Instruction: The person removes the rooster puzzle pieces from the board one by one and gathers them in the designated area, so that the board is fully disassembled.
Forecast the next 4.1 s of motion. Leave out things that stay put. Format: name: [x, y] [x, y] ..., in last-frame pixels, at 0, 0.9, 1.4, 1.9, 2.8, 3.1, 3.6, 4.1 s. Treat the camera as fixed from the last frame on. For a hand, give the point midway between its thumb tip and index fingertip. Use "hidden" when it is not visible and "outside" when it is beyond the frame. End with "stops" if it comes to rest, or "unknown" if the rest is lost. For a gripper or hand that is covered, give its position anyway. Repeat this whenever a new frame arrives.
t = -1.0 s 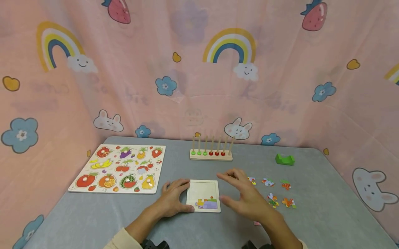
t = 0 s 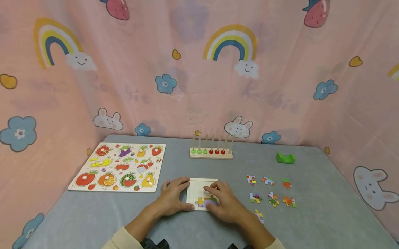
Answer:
yellow and purple jigsaw piece: [201, 203] [202, 202] [202, 203] [201, 204] [216, 197] [230, 197] [251, 199] [268, 206]
right hand: [210, 196] [212, 201] [210, 203] [207, 204] [224, 198] [235, 198] [256, 199] [273, 207]

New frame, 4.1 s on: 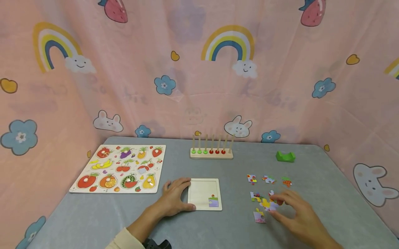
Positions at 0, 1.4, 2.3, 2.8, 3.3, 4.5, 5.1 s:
yellow and purple jigsaw piece: [269, 205] [278, 218] stops
right hand: [273, 205] [283, 216] [271, 191] [244, 184] [225, 185] [217, 201] [217, 201]

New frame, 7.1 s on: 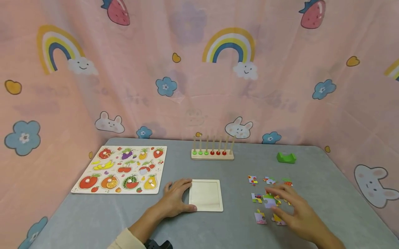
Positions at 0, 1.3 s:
green and purple corner jigsaw piece: [269, 201] [297, 216]
right hand: [271, 199] [298, 213]

